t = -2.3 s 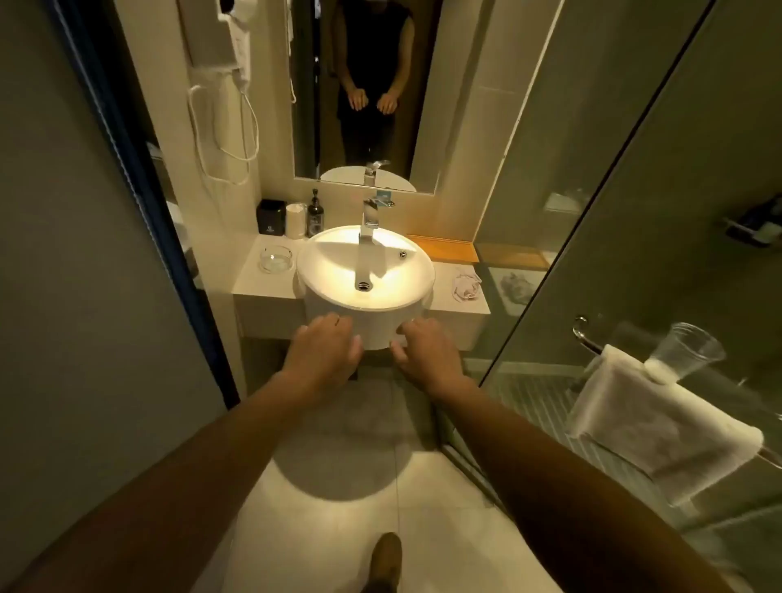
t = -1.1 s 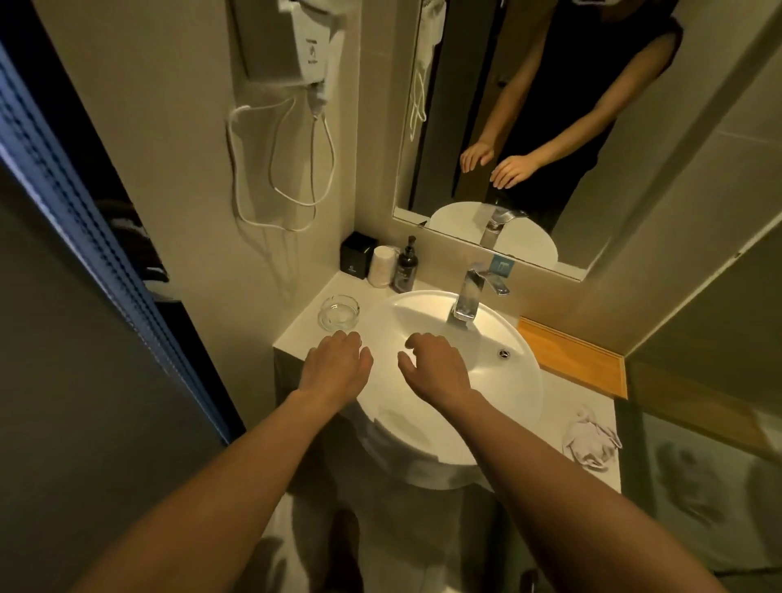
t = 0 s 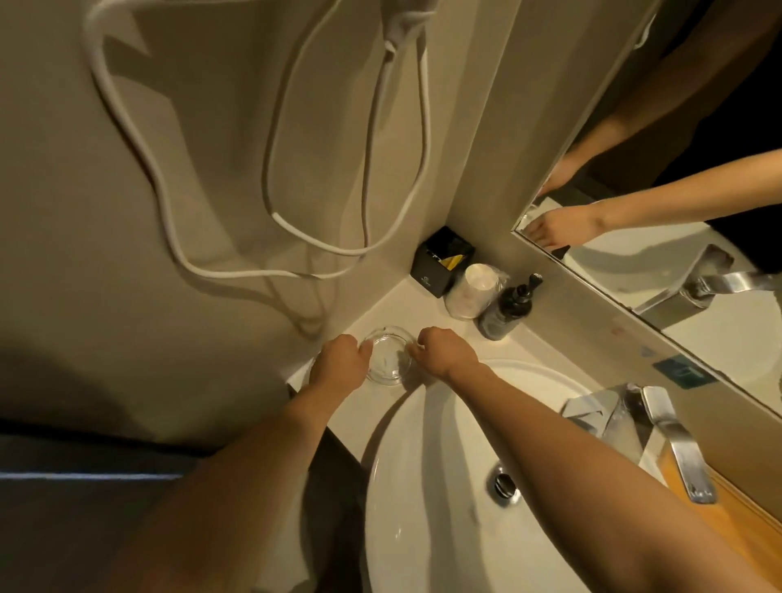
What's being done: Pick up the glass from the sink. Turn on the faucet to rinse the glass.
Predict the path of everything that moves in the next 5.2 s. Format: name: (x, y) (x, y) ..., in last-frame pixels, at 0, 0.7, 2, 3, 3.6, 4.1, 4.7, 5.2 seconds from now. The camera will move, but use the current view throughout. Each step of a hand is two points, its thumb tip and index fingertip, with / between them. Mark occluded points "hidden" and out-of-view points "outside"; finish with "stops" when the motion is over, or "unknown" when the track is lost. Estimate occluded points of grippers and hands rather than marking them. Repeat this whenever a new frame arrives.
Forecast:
shallow round clear glass: (389, 355) (394, 339) (552, 513) (537, 495) (540, 498) (543, 494) (533, 505) (533, 502)
chrome faucet lever: (678, 443) (678, 443) (672, 435) (672, 415) stops
left hand: (368, 340)/(355, 362) (363, 328)/(358, 354) (521, 481)/(539, 493) (504, 473)/(513, 469) (516, 468)/(529, 466) (517, 471)/(522, 466) (527, 466)/(534, 465) (519, 470)/(520, 474)
right hand: (408, 341)/(423, 353) (424, 335)/(432, 350) (686, 488)/(695, 482) (614, 533)/(595, 556) (575, 515)/(552, 499) (574, 512)/(554, 496) (571, 507)/(558, 483) (567, 508)/(560, 487)

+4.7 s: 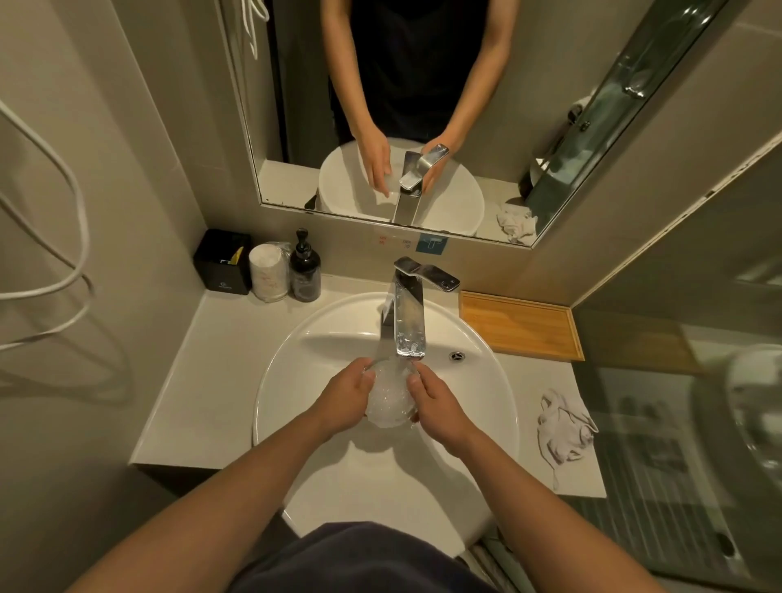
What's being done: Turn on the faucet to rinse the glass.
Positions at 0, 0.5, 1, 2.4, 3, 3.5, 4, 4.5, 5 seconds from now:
left hand: (370, 369)/(378, 366) (368, 377)/(374, 379) (368, 382)/(369, 386) (375, 370)/(375, 375) (372, 384)/(377, 373) (372, 375)/(373, 374) (371, 379)/(378, 366) (369, 381)/(372, 376) (379, 379)/(386, 358)

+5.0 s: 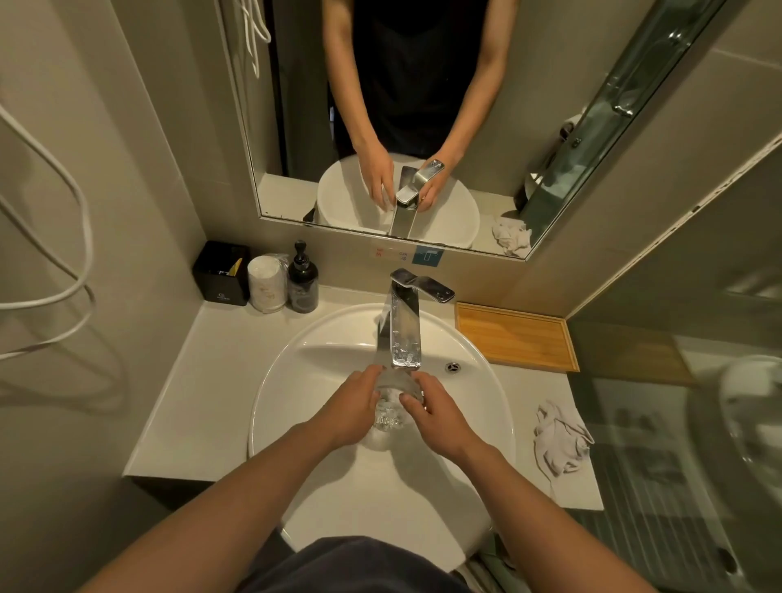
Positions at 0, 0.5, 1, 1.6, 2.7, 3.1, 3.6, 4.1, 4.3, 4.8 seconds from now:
left hand: (375, 389)/(382, 368) (373, 390)/(379, 375) (383, 394)/(383, 375) (380, 394)/(385, 378) (376, 385)/(382, 378) (383, 381)/(383, 377) (383, 380)/(381, 389) (383, 379)/(378, 376) (388, 379)/(379, 381) (383, 399)/(382, 396)
right hand: (403, 394)/(400, 381) (405, 395)/(403, 380) (403, 397)/(400, 380) (402, 400)/(400, 378) (407, 395)/(393, 381) (405, 393)/(394, 379) (411, 384)/(396, 376) (405, 398)/(395, 389) (406, 389)/(402, 371) (405, 409)/(399, 388)

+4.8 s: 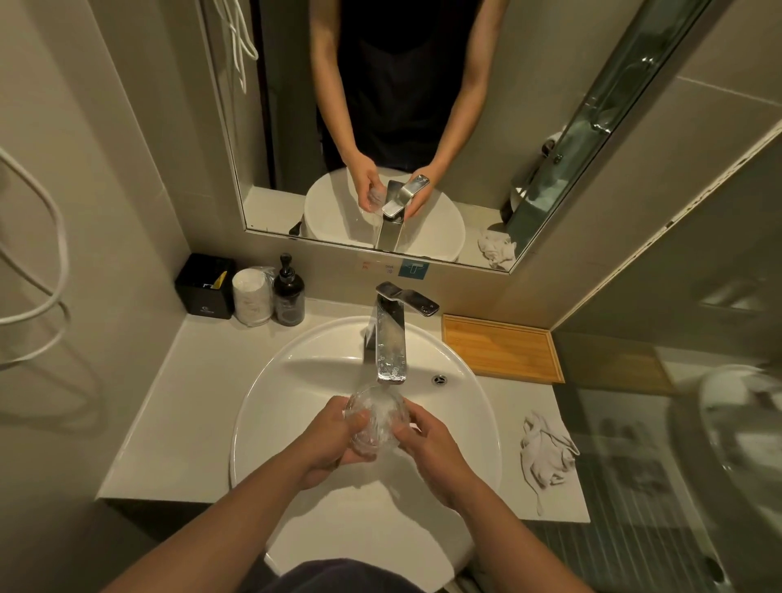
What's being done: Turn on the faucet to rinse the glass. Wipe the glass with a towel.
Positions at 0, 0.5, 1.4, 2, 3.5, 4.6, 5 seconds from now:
shallow round clear glass: (376, 419) (363, 415) (408, 462) (466, 433) (502, 382) (527, 362) (520, 367)
small crumpled white towel: (547, 451) (547, 451) (547, 451) (547, 451) (512, 382) (537, 362) (529, 363)
left hand: (368, 414)/(368, 410) (357, 414)/(353, 409) (398, 479)/(409, 447) (456, 446)/(451, 436) (495, 394)/(490, 373) (503, 351)/(507, 344) (507, 328)/(517, 343)
right hand: (391, 424)/(385, 402) (425, 361)/(419, 305) (423, 443)/(419, 465) (494, 435)/(485, 410) (515, 388)/(504, 374) (528, 361)/(541, 330) (518, 376)/(513, 333)

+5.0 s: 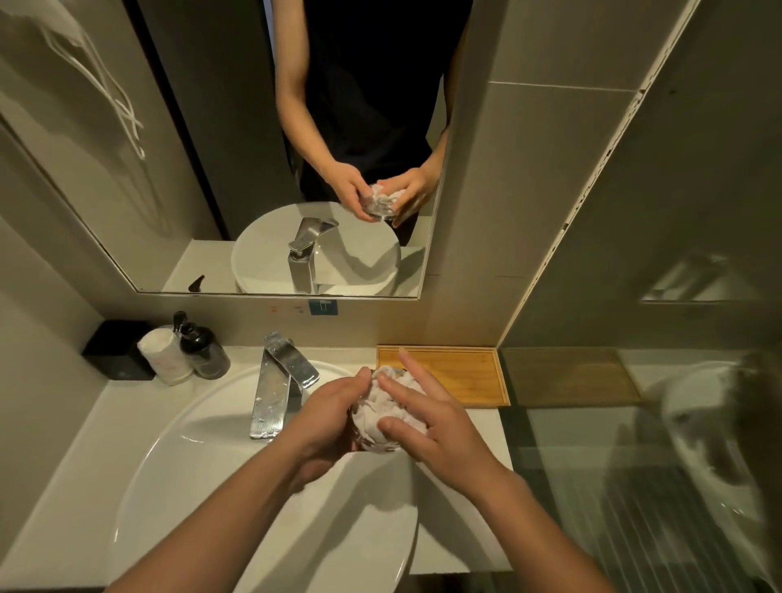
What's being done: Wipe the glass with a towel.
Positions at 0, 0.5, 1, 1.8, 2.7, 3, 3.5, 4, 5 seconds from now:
shallow round clear glass: (385, 411) (387, 398) (386, 384) (391, 385) (387, 419) (391, 395) (385, 397) (398, 394) (399, 388)
small crumpled white towel: (387, 407) (391, 395) (391, 381) (393, 384) (389, 414) (392, 389) (391, 389) (404, 383) (467, 356)
left hand: (368, 369)/(391, 381) (363, 367)/(385, 374) (356, 362)/(387, 362) (357, 368)/(381, 368) (368, 367)/(392, 386) (357, 356)/(385, 369) (366, 355)/(388, 370) (382, 381)/(373, 354) (384, 377)/(378, 395)
right hand: (378, 423)/(374, 373) (381, 403)/(388, 358) (383, 387)/(394, 346) (387, 387)/(395, 350) (382, 425)/(377, 377) (387, 393)/(393, 352) (379, 410)/(385, 356) (406, 378)/(413, 355) (505, 341)/(492, 351)

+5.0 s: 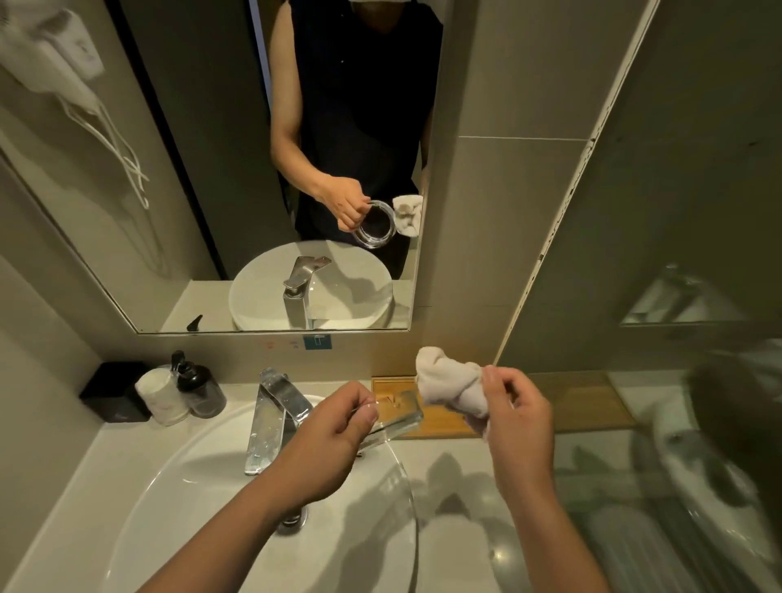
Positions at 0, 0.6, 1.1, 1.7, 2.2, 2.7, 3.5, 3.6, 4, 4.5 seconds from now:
shallow round clear glass: (389, 417) (397, 415) (399, 416) (400, 406) (402, 404) (408, 399) (410, 389) (412, 392) (416, 389) (427, 354)
small crumpled white towel: (451, 383) (437, 399) (440, 401) (453, 399) (453, 402) (452, 401) (458, 390) (459, 395) (459, 379) (456, 376)
left hand: (374, 406)/(368, 424) (399, 393)/(373, 422) (397, 394)/(398, 414) (399, 387)/(392, 418) (402, 383)/(372, 415) (414, 384)/(405, 402) (430, 374)/(387, 394) (429, 369)/(381, 392) (420, 367)/(412, 388) (431, 350)/(428, 371)
right hand: (487, 367)/(475, 377) (412, 397)/(425, 365) (423, 394)/(427, 368) (445, 377)/(467, 331) (452, 371)/(441, 363) (440, 381)/(430, 359) (454, 356)/(444, 350) (462, 361)/(448, 358) (451, 358)/(439, 337) (459, 352)/(442, 334)

